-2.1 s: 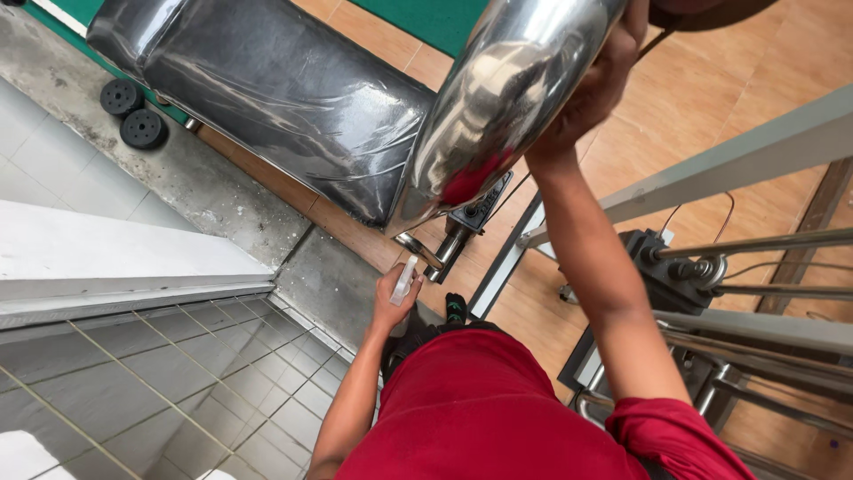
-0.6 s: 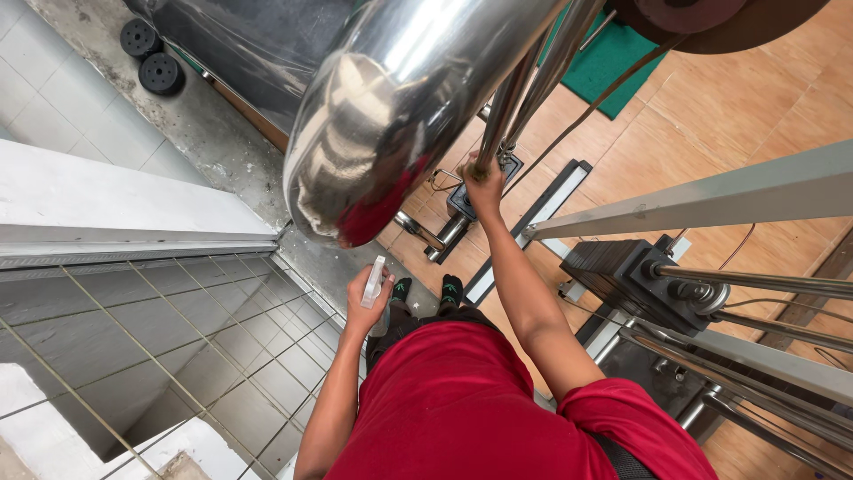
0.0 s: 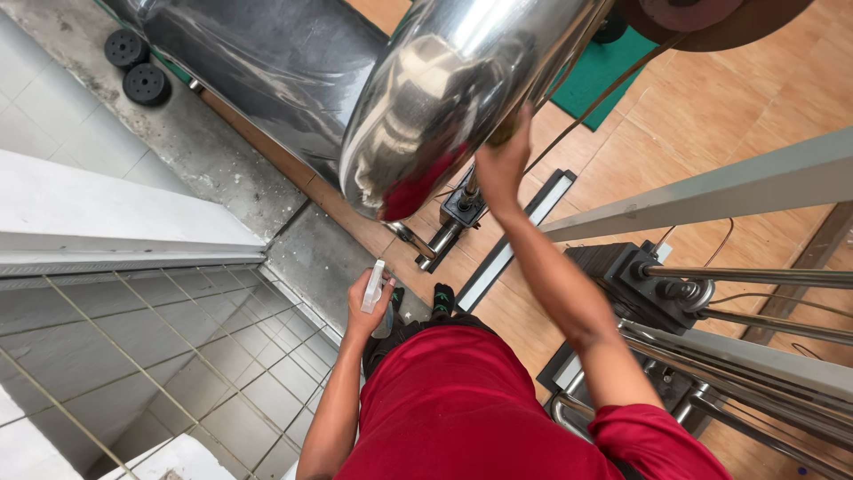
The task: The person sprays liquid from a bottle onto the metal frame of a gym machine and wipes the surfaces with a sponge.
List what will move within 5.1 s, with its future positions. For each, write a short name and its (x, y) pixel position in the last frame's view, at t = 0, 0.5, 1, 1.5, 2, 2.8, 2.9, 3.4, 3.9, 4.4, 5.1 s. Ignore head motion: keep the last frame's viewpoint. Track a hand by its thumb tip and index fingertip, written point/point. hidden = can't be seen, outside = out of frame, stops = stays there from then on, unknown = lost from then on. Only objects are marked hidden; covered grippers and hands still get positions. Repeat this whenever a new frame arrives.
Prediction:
clear spray bottle with white trigger and blue label: (372, 293) (396, 273) (373, 285) (384, 278) (383, 288) (396, 281) (395, 283) (406, 296) (401, 361) (424, 370) (466, 265)
olive green sponge: (504, 131) hidden hidden hidden hidden hidden hidden (553, 208) (543, 359) (518, 339) (505, 255)
left hand: (393, 281)/(387, 279) (416, 267)/(412, 263) (394, 275)/(388, 272) (401, 270)/(396, 265) (405, 279)/(401, 273) (417, 270)/(415, 264) (417, 273)/(414, 266) (426, 289)/(421, 283) (419, 354)/(413, 352) (440, 362)/(434, 362) (479, 258)/(469, 260)
right hand: (475, 125)/(516, 93) (492, 63)/(511, 60) (460, 176)/(466, 170) (497, 62)/(518, 50) (460, 179)/(467, 168) (468, 182)/(471, 178) (466, 184)/(474, 176) (545, 213)/(563, 172) (561, 352)/(553, 344) (521, 335)/(519, 329) (501, 257)/(500, 250)

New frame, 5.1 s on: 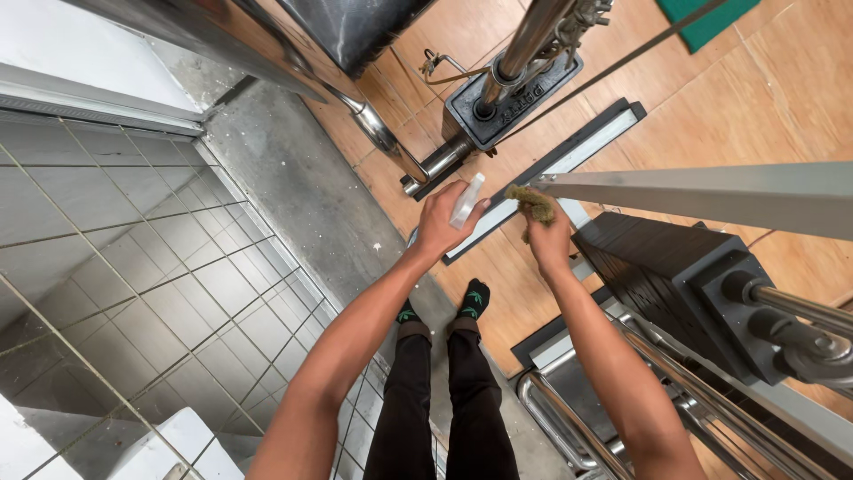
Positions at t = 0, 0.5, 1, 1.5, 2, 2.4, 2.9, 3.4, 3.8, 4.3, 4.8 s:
clear spray bottle with white trigger and blue label: (462, 207) (451, 195) (432, 211) (420, 223) (419, 232) (413, 239) (425, 238) (425, 248) (433, 251) (418, 241) (424, 241)
olive green sponge: (533, 203) (510, 178) (522, 100) (507, 128) (477, 155) (440, 131) (443, 145) (511, 132) (466, 165) (489, 151) (505, 135)
left hand: (488, 201)/(471, 200) (465, 185)/(454, 188) (447, 202)/(440, 203) (435, 212)/(428, 212) (433, 219)/(426, 220) (430, 225)/(423, 223) (446, 230)/(439, 226) (448, 240)/(440, 236) (453, 242)/(447, 238) (440, 232)/(434, 228) (444, 232)/(438, 229)
right hand: (526, 206)/(526, 193) (507, 185)/(513, 160) (544, 120)/(539, 69) (506, 150)/(517, 107) (484, 170)/(489, 131) (455, 138)/(456, 100) (455, 148)/(458, 112) (523, 151)/(520, 109) (492, 163)/(486, 126) (499, 166)/(505, 126) (511, 153)/(514, 107)

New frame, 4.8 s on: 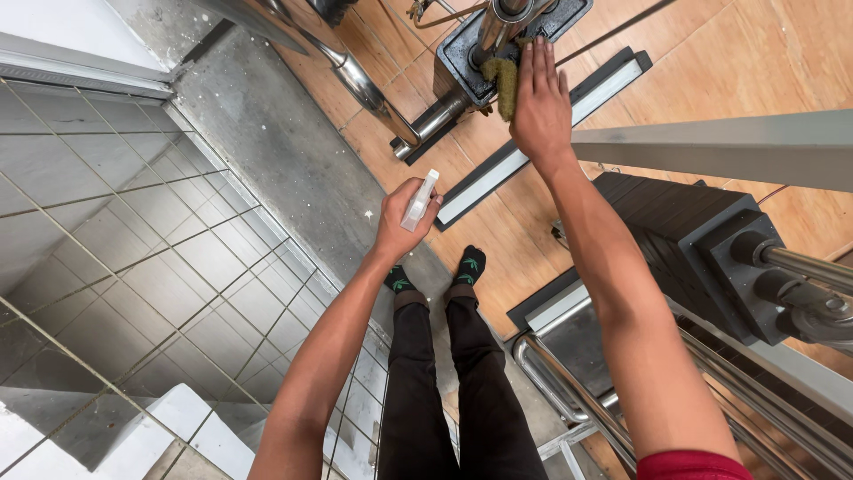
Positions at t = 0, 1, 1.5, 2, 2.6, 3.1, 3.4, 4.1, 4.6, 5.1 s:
clear spray bottle with white trigger and blue label: (417, 205) (574, 97) (528, 132) (454, 160) (415, 194) (428, 171) (404, 192) (328, 225) (347, 221) (453, 160)
olive green sponge: (505, 84) (585, 197) (585, 30) (556, 30) (540, 59) (487, 256) (460, 135) (450, 43) (445, 70) (558, 146)
left hand: (439, 195)/(433, 193) (600, 92)/(579, 98) (555, 121)/(533, 125) (478, 150)/(465, 153) (441, 186)/(432, 187) (449, 165)/(435, 170) (424, 179)/(410, 184) (352, 219)/(344, 219) (376, 213)/(369, 213) (470, 147)/(461, 137)
right hand: (511, 104)/(516, 50) (583, 217)/(595, 190) (582, 40)/(591, 28) (574, 42)/(573, 21) (552, 94)/(558, 54) (501, 269)/(500, 255) (477, 164)/(480, 132) (407, 69)/(476, 52) (463, 104)/(473, 58) (533, 166)/(542, 149)

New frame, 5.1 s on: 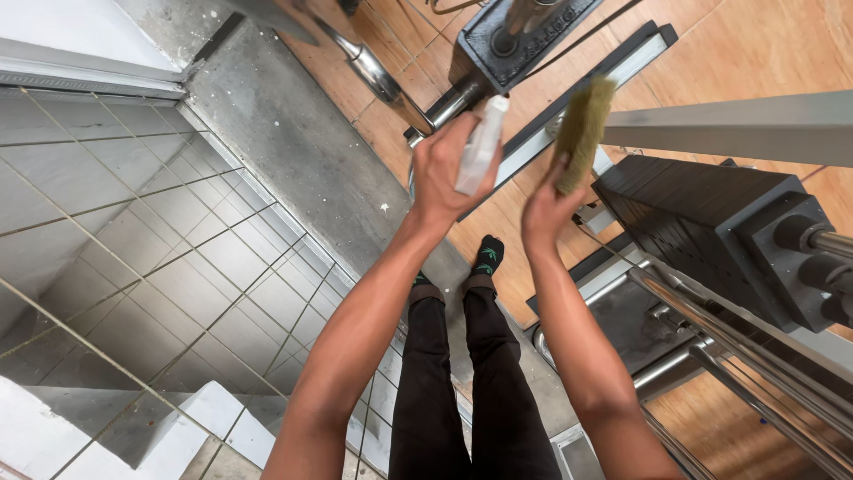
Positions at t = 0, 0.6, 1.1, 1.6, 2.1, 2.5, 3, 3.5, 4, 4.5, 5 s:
clear spray bottle with white trigger and blue label: (477, 155) (419, 200) (418, 211) (386, 265) (392, 268) (392, 264) (400, 273) (416, 264) (408, 276) (387, 263) (362, 154)
olive green sponge: (582, 133) (528, 52) (506, 36) (525, 22) (497, 36) (499, 89) (474, 76) (545, 51) (442, 65) (447, 176) (414, 106)
left hand: (495, 140)/(485, 131) (440, 181)/(429, 194) (441, 195)/(433, 199) (407, 249)/(400, 254) (412, 250)/(407, 254) (412, 244)/(405, 246) (419, 254)/(412, 255) (436, 248)/(429, 247) (428, 258)/(421, 257) (407, 248)/(398, 247) (380, 143)/(372, 145)
right hand: (556, 155)/(565, 137) (507, 95)/(538, 50) (476, 77)/(529, 29) (549, 50)/(546, 17) (519, 58)/(492, 20) (508, 132)/(501, 100) (487, 115)/(475, 76) (551, 75)/(559, 24) (457, 74)/(457, 34) (458, 187)/(451, 161) (432, 129)/(422, 94)

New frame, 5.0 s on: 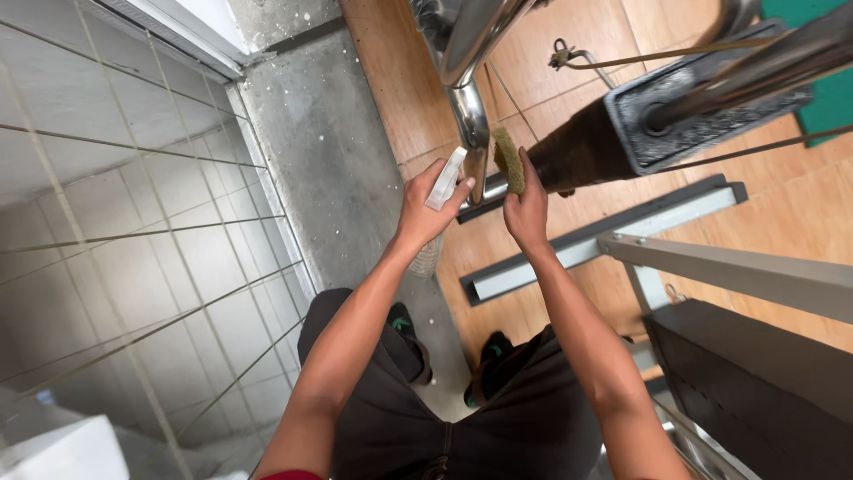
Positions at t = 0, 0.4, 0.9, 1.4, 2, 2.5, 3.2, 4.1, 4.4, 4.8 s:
clear spray bottle with white trigger and blue label: (443, 185) (440, 188) (418, 190) (419, 182) (403, 181) (405, 183) (419, 185) (404, 195) stops
olive green sponge: (508, 159) (521, 146) (450, 106) (458, 118) (466, 162) (464, 130) (469, 128) (470, 152) (470, 177) (473, 170)
left hand: (471, 181)/(459, 180) (457, 186)/(444, 189) (436, 191)/(430, 188) (437, 181)/(433, 179) (421, 179)/(418, 178) (423, 179)/(419, 177) (437, 184)/(433, 181) (422, 190)/(418, 187) (424, 191)/(420, 187) (428, 190)/(425, 185)
right hand: (518, 192)/(524, 149) (508, 168)/(530, 133) (441, 98)/(471, 70) (439, 111)/(470, 100) (452, 146)/(478, 140) (445, 116)/(474, 107) (449, 122)/(478, 104) (453, 139)/(480, 131) (457, 160)/(482, 157) (455, 156)/(484, 148)

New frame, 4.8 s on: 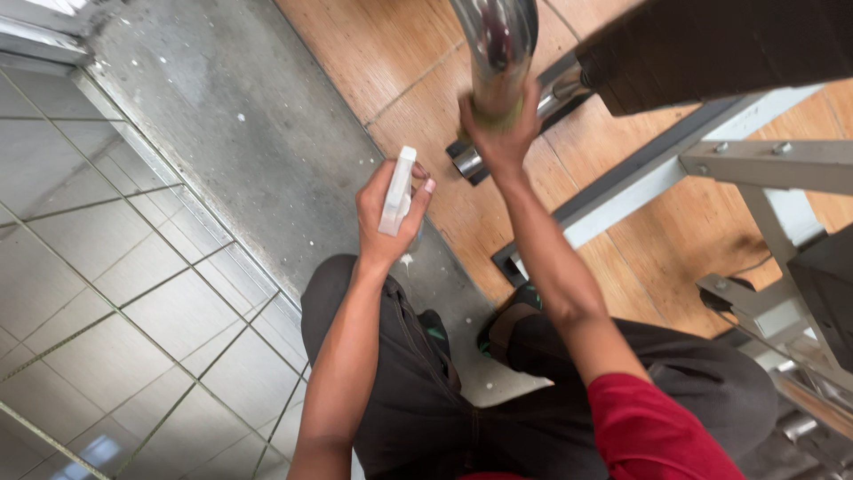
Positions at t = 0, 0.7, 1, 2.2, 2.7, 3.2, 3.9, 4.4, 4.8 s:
clear spray bottle with white trigger and blue label: (396, 200) (455, 204) (430, 202) (409, 208) (422, 213) (467, 195) (462, 200) (452, 199) (439, 194)
olive green sponge: (496, 115) (523, 175) (581, 175) (498, 96) (484, 134) (515, 123) (550, 111) (537, 94) (536, 103)
left hand: (428, 180)/(419, 173) (477, 205)/(469, 189) (464, 199)/(462, 186) (429, 199)/(418, 186) (444, 207)/(431, 192) (488, 191)/(478, 169) (484, 193)/(473, 177) (473, 193)/(464, 179) (461, 188)/(450, 175)
right hand: (457, 97)/(510, 65) (527, 171)/(537, 143) (578, 167)/(598, 151) (461, 87)/(521, 53) (461, 123)/(502, 104) unknown

